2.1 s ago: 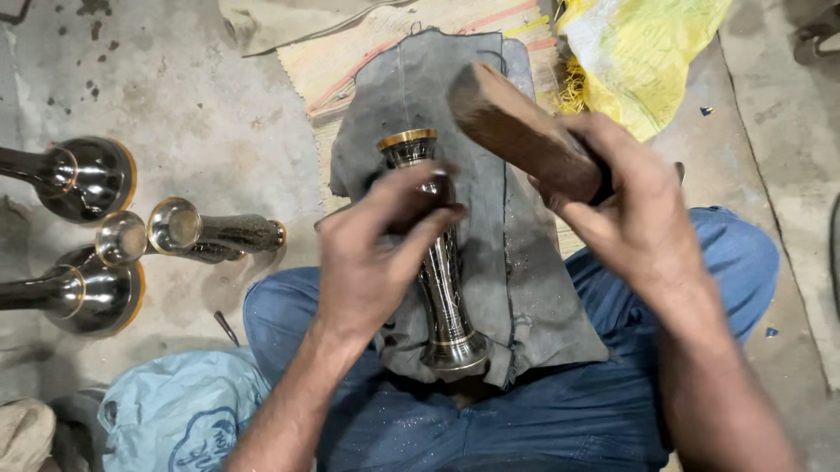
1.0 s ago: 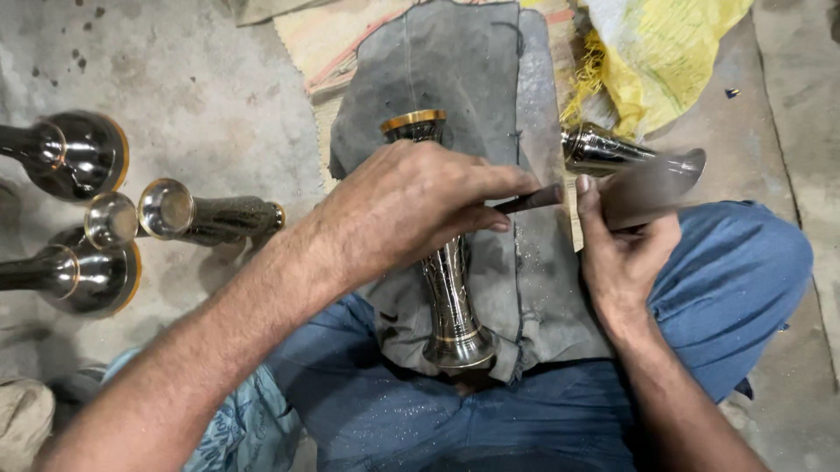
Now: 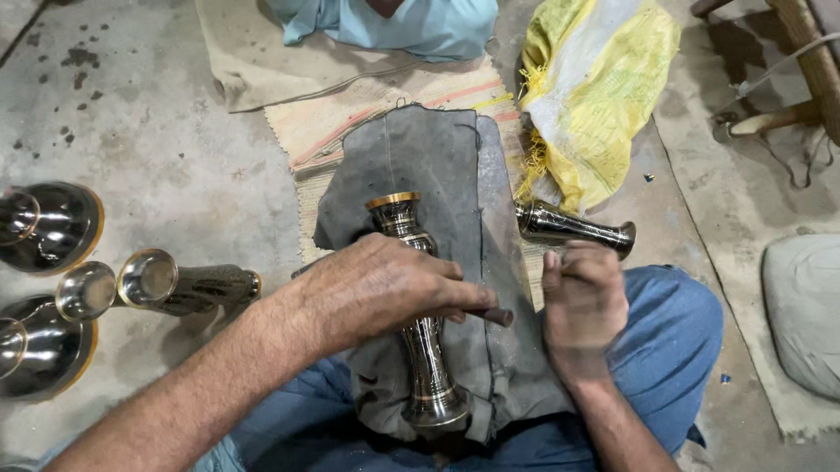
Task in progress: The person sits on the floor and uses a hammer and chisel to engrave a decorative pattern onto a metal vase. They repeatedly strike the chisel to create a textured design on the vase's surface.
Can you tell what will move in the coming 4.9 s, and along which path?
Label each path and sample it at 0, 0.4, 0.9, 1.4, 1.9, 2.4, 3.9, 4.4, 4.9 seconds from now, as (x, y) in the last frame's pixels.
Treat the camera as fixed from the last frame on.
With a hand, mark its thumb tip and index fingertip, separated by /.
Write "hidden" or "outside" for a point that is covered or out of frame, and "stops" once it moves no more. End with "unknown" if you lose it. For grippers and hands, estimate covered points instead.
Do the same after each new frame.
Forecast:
wooden block mallet: (583, 304) (599, 283) (537, 185) (518, 220) (447, 167) (403, 230) (556, 338) outside (483, 454)
dark metal chisel: (480, 312) (455, 288) (391, 254) (404, 266) (379, 261) (360, 293) (488, 322) (360, 261) (440, 273)
engraved black vase with gold rim: (420, 328) (420, 328) (420, 328) (420, 328) (420, 328) (420, 328) (420, 328) (415, 307) (422, 324)
left hand: (438, 300)/(495, 295) (440, 307)/(470, 274) (411, 278)/(399, 233) (422, 286)/(415, 240) (394, 283)/(372, 239) (377, 288)/(350, 277) (434, 300)/(496, 300) (372, 278)/(363, 246) (451, 296)/(448, 248)
right hand: (543, 253)/(558, 265) (554, 242)/(576, 245) (532, 233)/(549, 197) (538, 229)/(556, 199) (504, 200)/(494, 167) (445, 191)/(436, 168) (560, 269)/(576, 285) (492, 459)/(476, 419) (510, 458)/(491, 398)

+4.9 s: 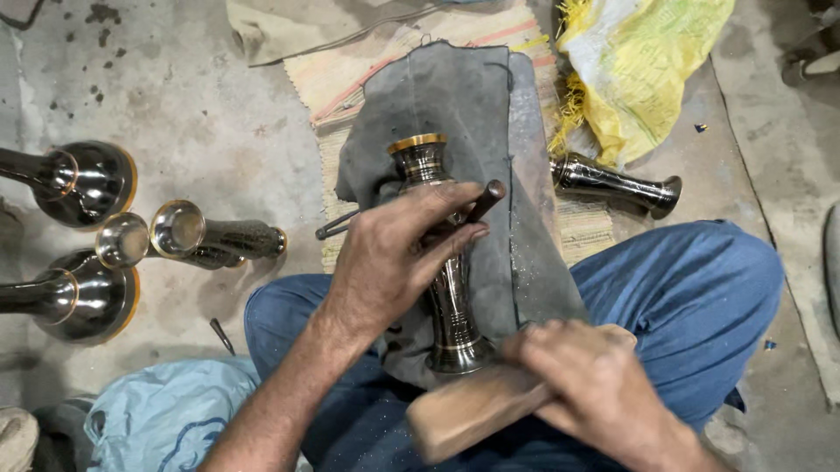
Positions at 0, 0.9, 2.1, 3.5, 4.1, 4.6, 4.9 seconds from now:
wooden block mallet: (505, 396) (633, 209) (449, 172) (414, 183) (529, 129) (684, 161) (644, 250)
dark metal chisel: (466, 215) (513, 230) (392, 245) (387, 246) (436, 207) (467, 223) (492, 245)
left hand: (477, 239)/(474, 189) (488, 254)/(509, 220) (425, 240)/(402, 232) (412, 249)/(390, 255) (446, 230)/(423, 194) (458, 248)/(475, 207) (470, 260)/(494, 232)
right hand: (532, 402)/(514, 343) (592, 192)/(611, 198) (532, 143)/(523, 113) (517, 151)/(511, 124) (567, 158)/(573, 108) (622, 177)/(654, 158) (622, 187)/(663, 162)

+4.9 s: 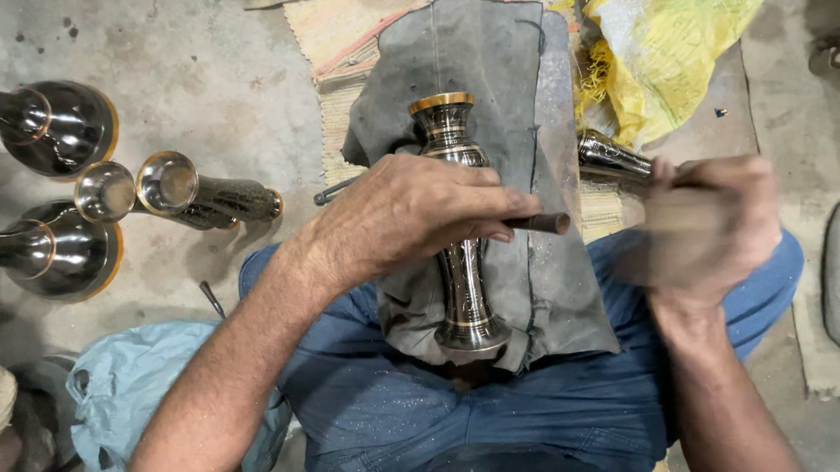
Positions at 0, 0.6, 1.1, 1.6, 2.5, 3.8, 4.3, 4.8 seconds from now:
wooden block mallet: (682, 239) (567, 147) (446, 53) (425, 143) (517, 99) (586, 122) (653, 86) (695, 137)
dark metal chisel: (522, 223) (440, 197) (417, 192) (396, 220) (441, 186) (477, 177) (519, 183) (540, 186)
left hand: (497, 238)/(526, 209) (464, 217)/(458, 179) (439, 212)/(424, 188) (422, 217)/(405, 205) (467, 203)/(435, 169) (493, 193)/(475, 151) (516, 215)/(517, 166) (524, 215)/(541, 171)
right hand: (666, 169)/(718, 145) (600, 142)/(629, 113) (532, 75)/(532, 41) (496, 87)/(478, 58) (502, 166)/(522, 73) (635, 128)/(667, 73) (610, 148)/(641, 119) (619, 152)/(647, 150)

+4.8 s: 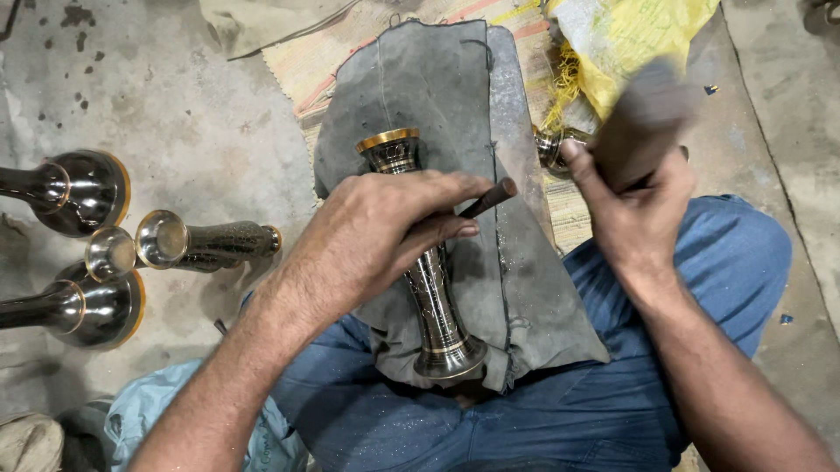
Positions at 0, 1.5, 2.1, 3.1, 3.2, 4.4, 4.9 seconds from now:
wooden block mallet: (643, 128) (509, 136) (427, 145) (528, 133) (588, 88) (566, 195) (569, 168)
dark metal chisel: (479, 205) (405, 203) (384, 219) (448, 189) (466, 184) (472, 217) (435, 199)
left hand: (466, 235)/(479, 189) (413, 229)/(391, 185) (409, 218)/(380, 217) (459, 211)/(451, 164) (465, 217)/(461, 170) (455, 243)/(477, 204) (440, 230)/(438, 178)
right hand: (570, 153)/(599, 147) (568, 148)/(568, 89) (499, 106)/(485, 46) (566, 164)/(586, 118) (557, 163)/(582, 134) (557, 164)/(579, 162) (586, 156)/(601, 142)

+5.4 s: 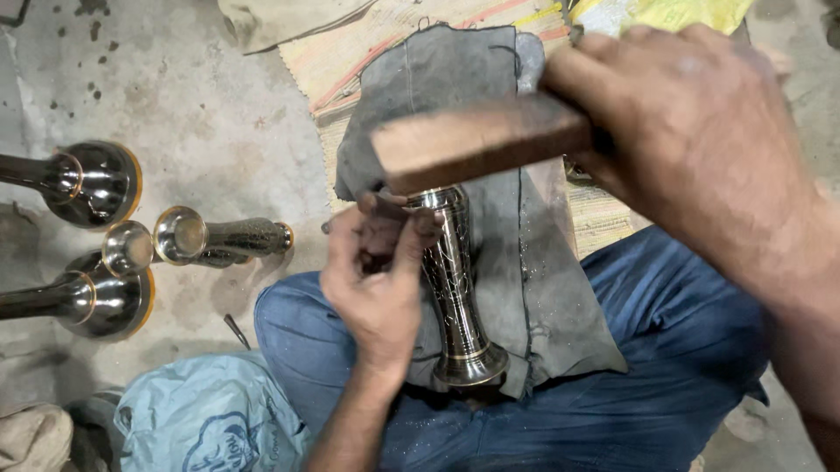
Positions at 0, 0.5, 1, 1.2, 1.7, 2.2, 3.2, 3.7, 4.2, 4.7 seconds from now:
wooden block mallet: (505, 136) (466, 165) (474, 115) (498, 96) (543, 123) (598, 176) (617, 180) (656, 165) (569, 181) (401, 144)
dark metal chisel: (396, 210) (396, 244) (421, 194) (442, 184) (467, 181) (506, 193) (502, 187) (517, 210) (465, 196) (349, 216)
left hand: (424, 219)/(390, 198) (422, 232)/(397, 224) (439, 218)/(412, 199) (452, 210)/(431, 178) (474, 208)/(455, 166) (500, 225)/(506, 177) (493, 221)/(505, 179) (500, 235)/(521, 195) (459, 218)/(466, 174) (372, 219)/(347, 200)
right hand: (569, 143)/(572, 86) (532, 109)/(527, 72) (571, 133)/(559, 82) (566, 133)/(578, 76) (591, 138)/(596, 95) (576, 183)/(597, 169) (577, 174)/(612, 166) (593, 165)/(618, 161) (574, 192)/(593, 160) (418, 193)/(435, 120)

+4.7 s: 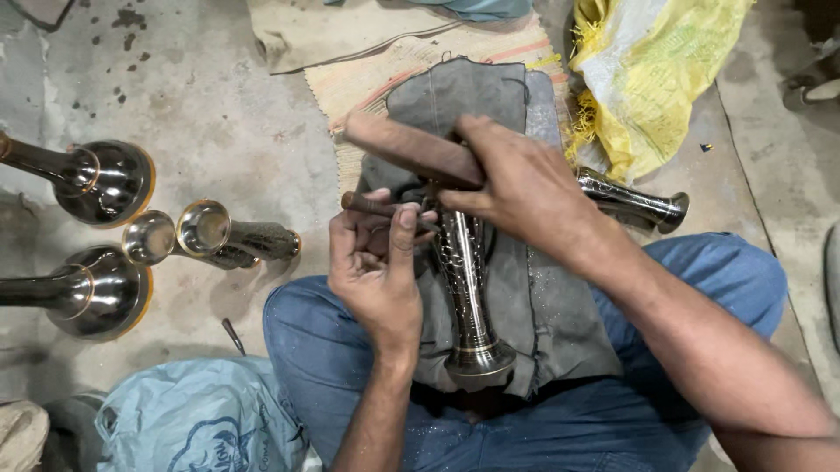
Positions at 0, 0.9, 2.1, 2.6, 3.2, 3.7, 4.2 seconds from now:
wooden block mallet: (430, 155) (353, 117) (571, 127) (583, 223) (639, 252) (637, 221) (658, 200)
dark metal chisel: (386, 210) (394, 210) (469, 182) (497, 221) (457, 209) (484, 212) (487, 223)
left hand: (407, 213)/(384, 196) (416, 211)/(390, 202) (469, 215)/(469, 172) (482, 242)/(511, 208) (465, 223)/(480, 191) (464, 230)/(491, 198) (468, 239)/(492, 209)
right hand: (443, 199)/(461, 136) (409, 93)/(404, 55) (599, 158)/(617, 127) (605, 194)/(629, 193) (613, 189)/(644, 196) (616, 197)/(640, 201) (615, 193)/(622, 179)

